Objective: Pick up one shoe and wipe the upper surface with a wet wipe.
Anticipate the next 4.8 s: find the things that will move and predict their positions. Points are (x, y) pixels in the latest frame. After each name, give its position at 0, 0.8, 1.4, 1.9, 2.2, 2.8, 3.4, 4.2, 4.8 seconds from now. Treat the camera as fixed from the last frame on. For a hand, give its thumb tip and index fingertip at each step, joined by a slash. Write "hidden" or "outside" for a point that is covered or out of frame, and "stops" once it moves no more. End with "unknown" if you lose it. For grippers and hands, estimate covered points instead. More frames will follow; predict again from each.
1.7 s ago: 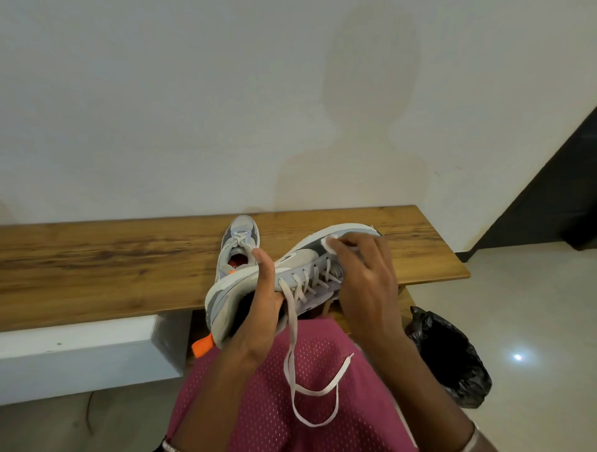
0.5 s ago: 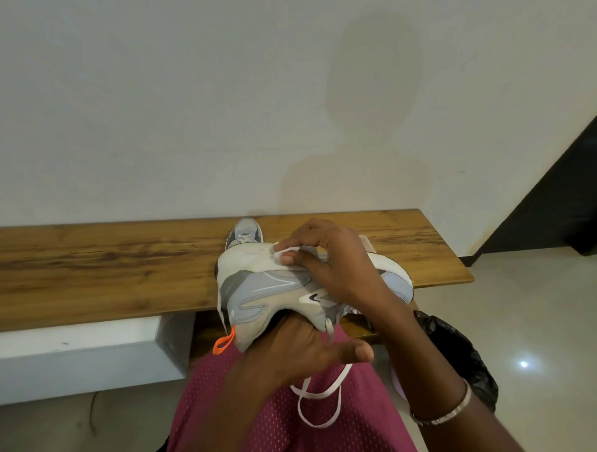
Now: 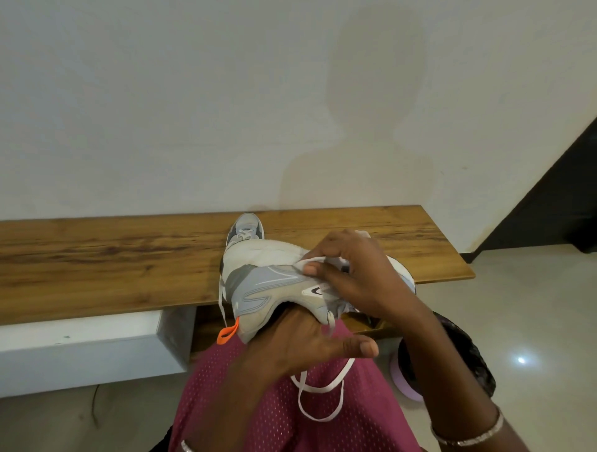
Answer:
grey sneaker with orange heel loop: (297, 282) (302, 282) (333, 241) (328, 235) (320, 240) (308, 226) (296, 238) (299, 250) (295, 254)
white wet wipe: (310, 265) (330, 271) (346, 254) (342, 216) (322, 211) (316, 274) (305, 297) (341, 281) (336, 289)
left hand: (384, 347)/(360, 293) (335, 342)/(339, 318) (319, 263)/(345, 234) (344, 289)/(358, 243) (344, 294)/(354, 255) (280, 199)/(312, 205) (258, 216)/(305, 220) (291, 243)/(314, 248) (277, 242)/(305, 243)
right hand: (303, 265)/(299, 262) (331, 269)/(329, 266) (346, 281)/(350, 250) (346, 239)/(346, 207) (341, 234)/(327, 203) (327, 304)/(314, 259) (317, 312)/(313, 291) (351, 296)/(345, 275) (345, 291)/(341, 274)

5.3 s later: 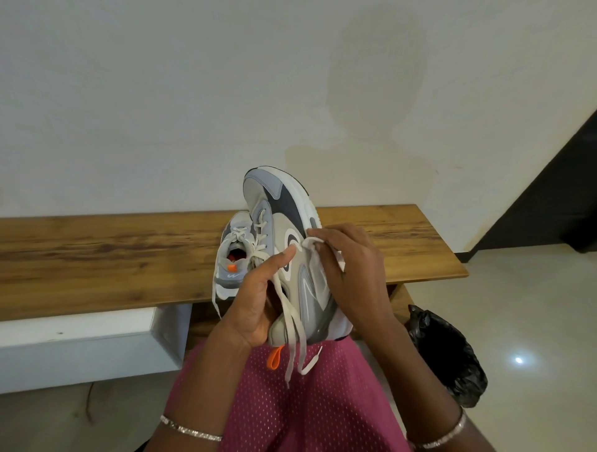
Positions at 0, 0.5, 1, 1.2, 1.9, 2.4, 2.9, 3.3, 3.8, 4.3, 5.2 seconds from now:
grey sneaker with orange heel loop: (293, 253) (290, 257) (283, 259) (280, 256) (269, 262) (268, 265) (282, 265) (281, 266) (280, 264) (278, 269) (270, 278)
white wet wipe: (314, 246) (329, 284) (322, 291) (321, 310) (318, 315) (314, 294) (295, 278) (281, 307) (286, 269) (291, 285) (303, 292)
left hand: (294, 252)/(316, 254) (296, 252)/(313, 256) (281, 251)/(296, 251) (274, 247)/(289, 245) (261, 241)/(279, 239) (250, 239)/(272, 237) (275, 239)/(311, 251) (267, 237)/(303, 256) (263, 235)/(306, 253) (264, 239)/(308, 263) (239, 238)/(282, 249)
right hand: (321, 245)/(315, 233) (332, 286)/(326, 273) (328, 294)/(322, 281) (331, 311)/(325, 294) (330, 316)/(327, 295) (328, 303)/(322, 285) (306, 282)/(300, 271) (293, 329)/(286, 308) (300, 291)/(291, 273) (303, 297)/(295, 279) (325, 306)/(313, 291)

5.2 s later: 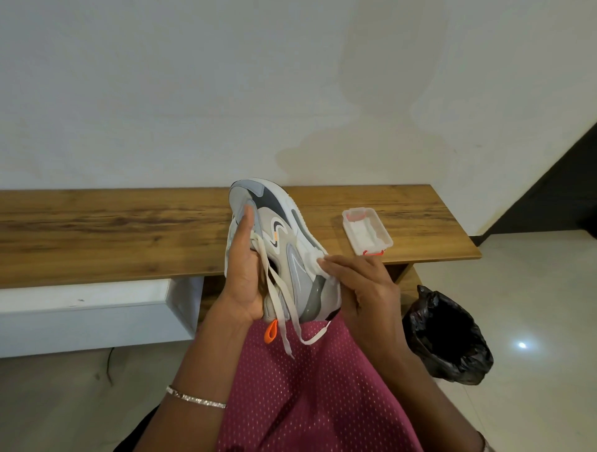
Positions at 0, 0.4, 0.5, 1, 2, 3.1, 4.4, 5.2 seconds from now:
grey sneaker with orange heel loop: (285, 250) (283, 250) (285, 252) (279, 253) (283, 255) (288, 249) (288, 270) (283, 270)
white wet wipe: (318, 264) (326, 274) (326, 259) (333, 303) (368, 221) (279, 286) (311, 264) (310, 261)
left hand: (255, 208)/(297, 222) (261, 208)/(301, 225) (261, 208)/(301, 223) (240, 206)/(285, 215) (255, 203)/(300, 228) (253, 199)/(301, 230) (270, 209)/(315, 248) (262, 210)/(291, 234)
right hand: (340, 278)/(328, 263) (342, 279)/(331, 265) (342, 269)/(333, 253) (342, 302)/(333, 296) (349, 209)/(353, 207) (299, 298)/(289, 279) (325, 269)/(309, 258) (329, 277)/(317, 262)

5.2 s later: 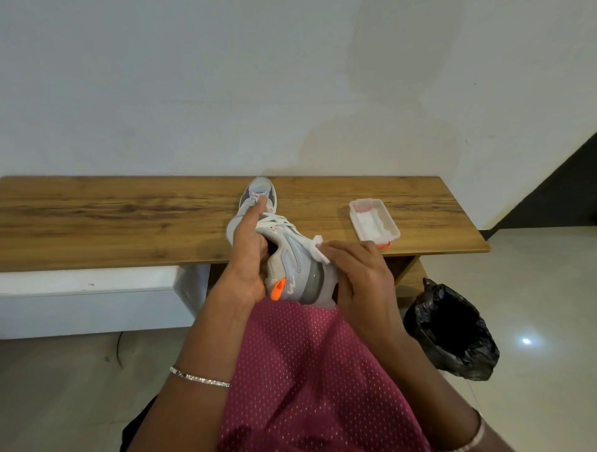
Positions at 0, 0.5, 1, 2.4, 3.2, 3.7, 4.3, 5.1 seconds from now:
grey sneaker with orange heel loop: (291, 257) (293, 258) (291, 256) (309, 253) (302, 258) (309, 245) (312, 248) (317, 281)
white wet wipe: (318, 249) (331, 250) (331, 264) (331, 278) (320, 302) (296, 273) (297, 273) (309, 251)
left hand: (271, 196)/(299, 221) (284, 202)/(305, 226) (277, 201)/(298, 217) (291, 189)/(325, 237) (272, 195)/(320, 238) (274, 195)/(327, 267) (277, 192)/(323, 257) (283, 197)/(329, 246)
right hand: (336, 264)/(325, 250) (346, 255)/(329, 245) (347, 276)/(337, 260) (352, 289)/(337, 268) (340, 305)/(330, 289) (310, 278)/(299, 265) (307, 275)/(305, 266) (314, 254)/(313, 247)

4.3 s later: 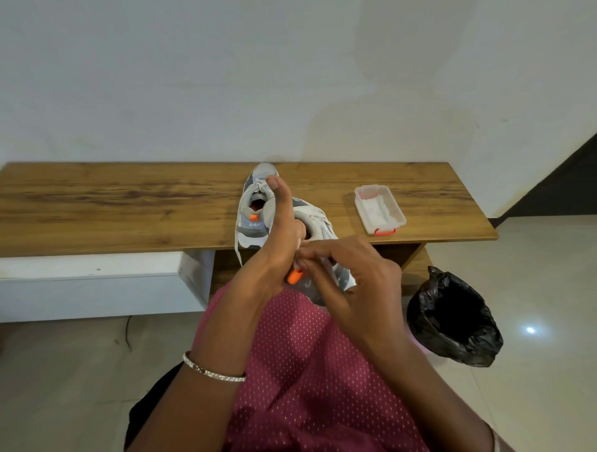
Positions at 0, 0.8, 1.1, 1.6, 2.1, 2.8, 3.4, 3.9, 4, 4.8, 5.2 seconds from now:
grey sneaker with orange heel loop: (315, 233) (321, 266) (316, 249) (318, 252) (326, 254) (340, 252) (334, 234) (331, 232) (328, 235) (318, 244) (312, 254)
white wet wipe: (300, 257) (312, 236) (307, 272) (315, 274) (354, 245) (379, 237) (346, 206) (360, 170) (360, 166) (334, 187) (323, 198)
left hand: (280, 175)/(327, 242) (286, 180)/(334, 231) (277, 176)/(325, 235) (283, 181)/(327, 251) (307, 188)/(336, 230) (343, 182)/(343, 227) (354, 145)/(361, 212) (344, 133)/(347, 202) (352, 132)/(345, 194) (297, 110)/(361, 190) (283, 131)/(344, 218)
right hand: (310, 260)/(308, 251) (317, 239)/(316, 231) (316, 278)/(311, 267) (332, 282)/(326, 268) (372, 256)/(365, 243) (394, 249)/(390, 239) (363, 215)/(361, 200) (378, 177)/(375, 167) (378, 172)/(375, 162) (340, 197)/(339, 182) (335, 210)/(334, 195)

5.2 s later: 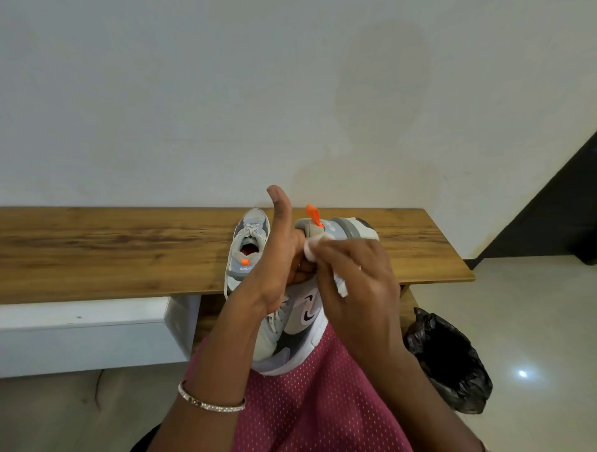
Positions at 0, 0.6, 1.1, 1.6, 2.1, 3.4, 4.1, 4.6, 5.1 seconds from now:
grey sneaker with orange heel loop: (304, 298) (307, 301) (309, 301) (312, 300) (307, 298) (319, 299) (313, 295) (326, 300) (307, 306)
white wet wipe: (313, 247) (317, 254) (315, 232) (324, 243) (330, 267) (347, 269) (354, 263) (357, 247) (345, 261)
left hand: (280, 192)/(333, 264) (292, 198)/(326, 271) (291, 201)/(345, 260) (302, 199)/(342, 251) (301, 189)/(312, 230) (325, 204)/(363, 264) (319, 212)/(339, 251) (347, 240)/(316, 280) (326, 221)/(320, 252)
right hand: (324, 258)/(323, 244) (329, 262)/(328, 250) (337, 245)/(328, 229) (353, 255)/(338, 233) (345, 272)/(342, 260) (357, 282)/(359, 269) (371, 277)/(364, 257) (367, 248)/(354, 248) (359, 293)/(350, 265)

